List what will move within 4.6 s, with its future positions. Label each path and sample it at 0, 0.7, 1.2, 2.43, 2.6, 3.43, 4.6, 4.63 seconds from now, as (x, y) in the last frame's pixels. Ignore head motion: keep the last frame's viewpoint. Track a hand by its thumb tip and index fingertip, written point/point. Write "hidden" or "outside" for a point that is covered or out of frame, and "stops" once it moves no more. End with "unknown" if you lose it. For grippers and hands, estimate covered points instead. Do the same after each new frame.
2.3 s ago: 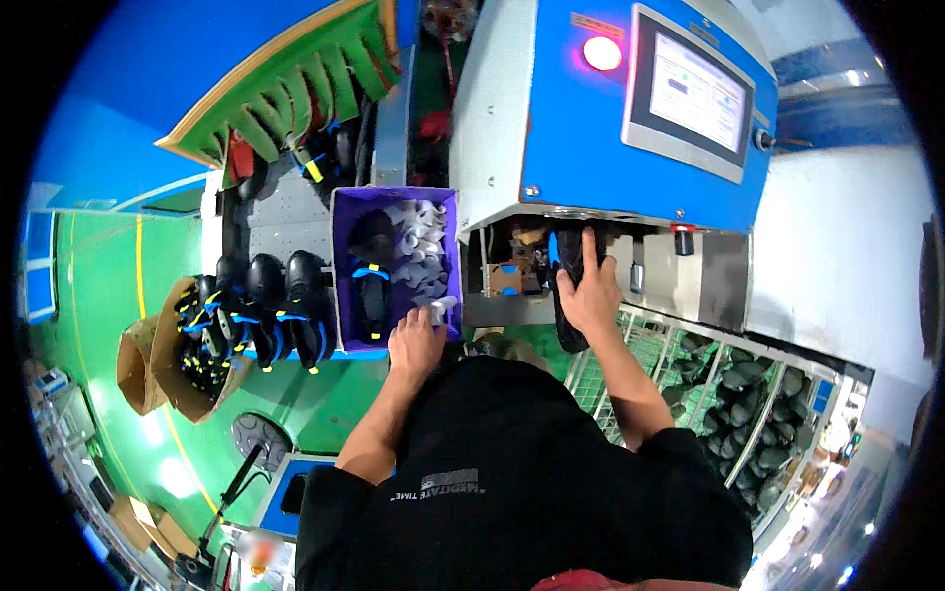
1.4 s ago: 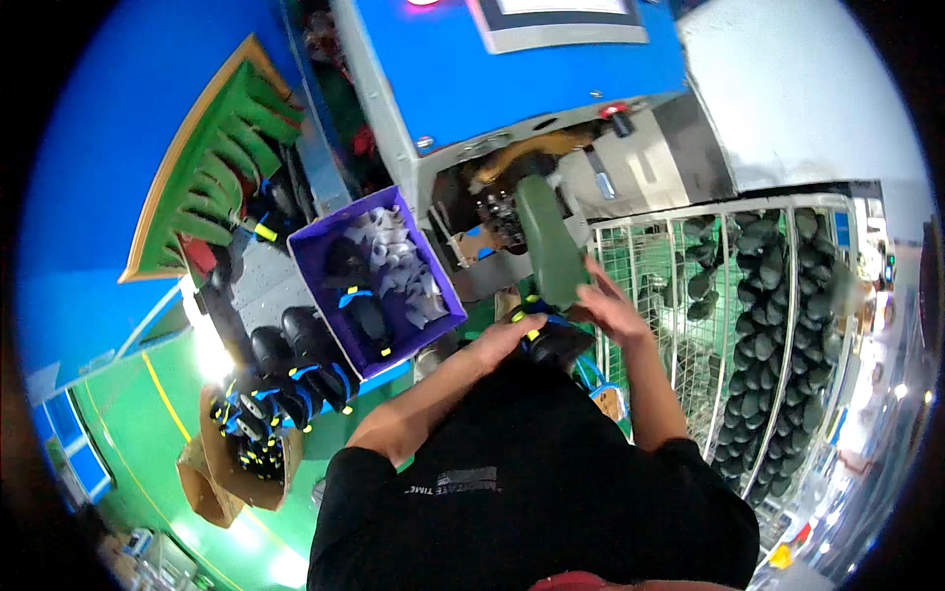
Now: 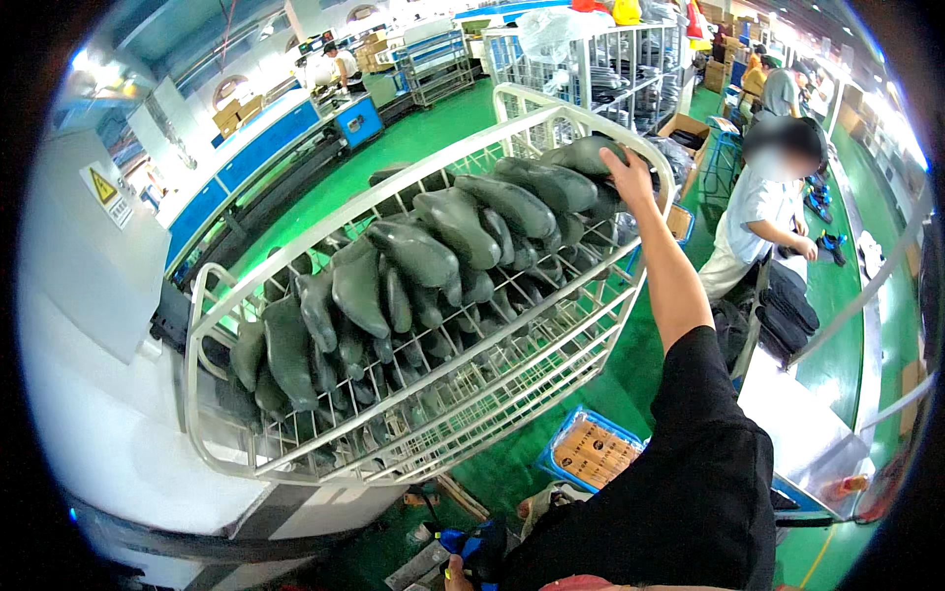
black shoe with blue and yellow straps: (475, 547) (479, 572) outside outside (754, 540) hidden hidden hidden
black shoe with blue and yellow straps: outside outside outside outside (779, 526) hidden hidden hidden
green plastic shoe last: (588, 157) (558, 181) stops
left hand: (454, 550)/(462, 555) (473, 581)/(479, 584) outside outside (750, 529)/(766, 518) outside outside outside
right hand: (596, 159)/(607, 152) (612, 193)/(609, 190) (433, 498)/(428, 490) outside outside unknown

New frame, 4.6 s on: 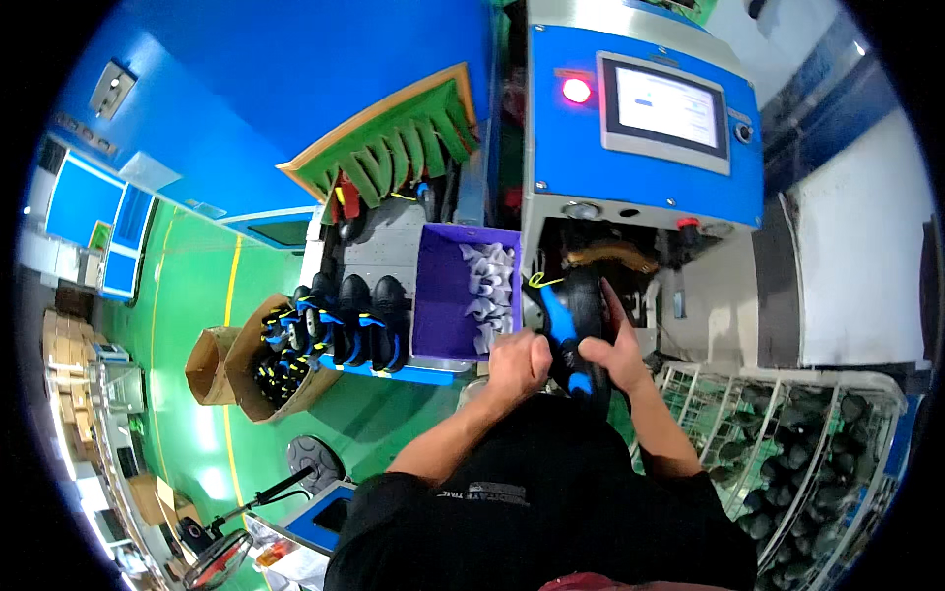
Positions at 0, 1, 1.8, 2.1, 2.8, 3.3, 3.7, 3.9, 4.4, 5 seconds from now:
black shoe with blue and yellow straps: (576, 331) (615, 365) (616, 303) (619, 299) (572, 418) (598, 407) (647, 416) (649, 422) (646, 413) (555, 356)
green plastic shoe last: hidden (586, 350) hidden hidden (610, 317) (699, 398) (770, 507) (796, 576) outside outside
left hand: (550, 348)/(531, 353) (576, 341)/(574, 342) (491, 300)/(493, 304) (492, 314)/(491, 318) (577, 397)/(575, 407) (600, 403)/(581, 387) (653, 414)/(631, 396) (654, 417)/(637, 399) (655, 413)/(635, 397) (530, 325)/(529, 328)
right hand: (582, 342)/(601, 282) (623, 369)/(627, 332) (604, 301)/(643, 261) (612, 305)/(651, 262) (620, 354)/(623, 343) (673, 435)/(667, 429) (731, 534)/(725, 517) outside/(758, 576) outside (799, 498)/(805, 537)

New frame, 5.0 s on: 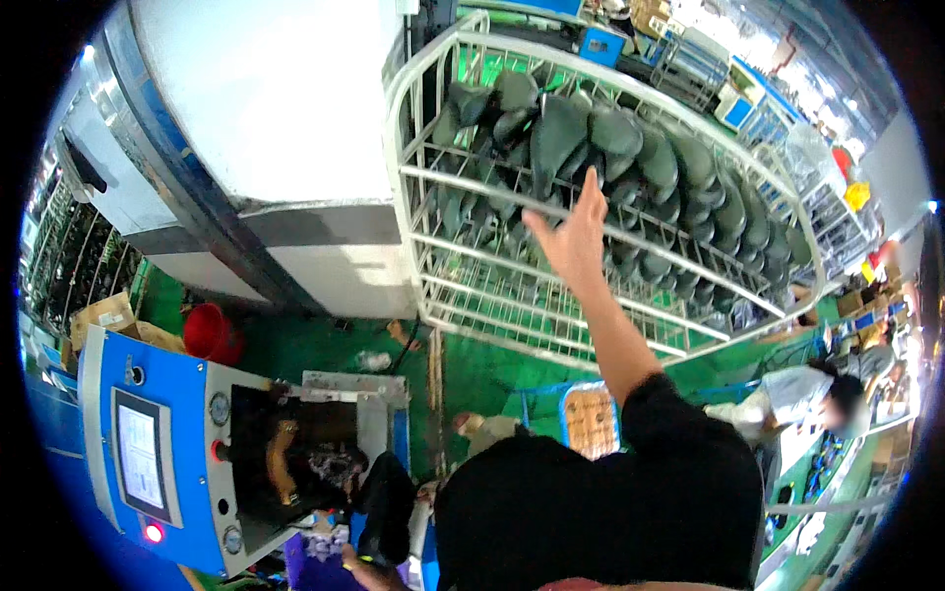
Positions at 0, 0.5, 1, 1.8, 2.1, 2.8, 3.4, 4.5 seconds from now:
black shoe with blue and yellow straps: (381, 510) (408, 505) (404, 506) (339, 578) stops
black shoe with blue and yellow straps: outside outside outside outside outside outside (386, 501) (322, 464)
green plastic shoe last: (557, 139) (570, 110) (557, 97) hidden hidden hidden hidden hidden
left hand: (348, 540)/(358, 529) (374, 531)/(394, 541) (377, 530)/(377, 521) (374, 577)/(374, 581) outside outside (402, 534)/(407, 536) (371, 526)/(376, 522)
right hand: (548, 207)/(608, 176) (554, 137)/(569, 112) (566, 129)/(581, 109) (241, 508)/(212, 502) (236, 531)/(203, 510) (251, 537)/(216, 524) (359, 486)/(375, 505) (324, 465)/(282, 438)

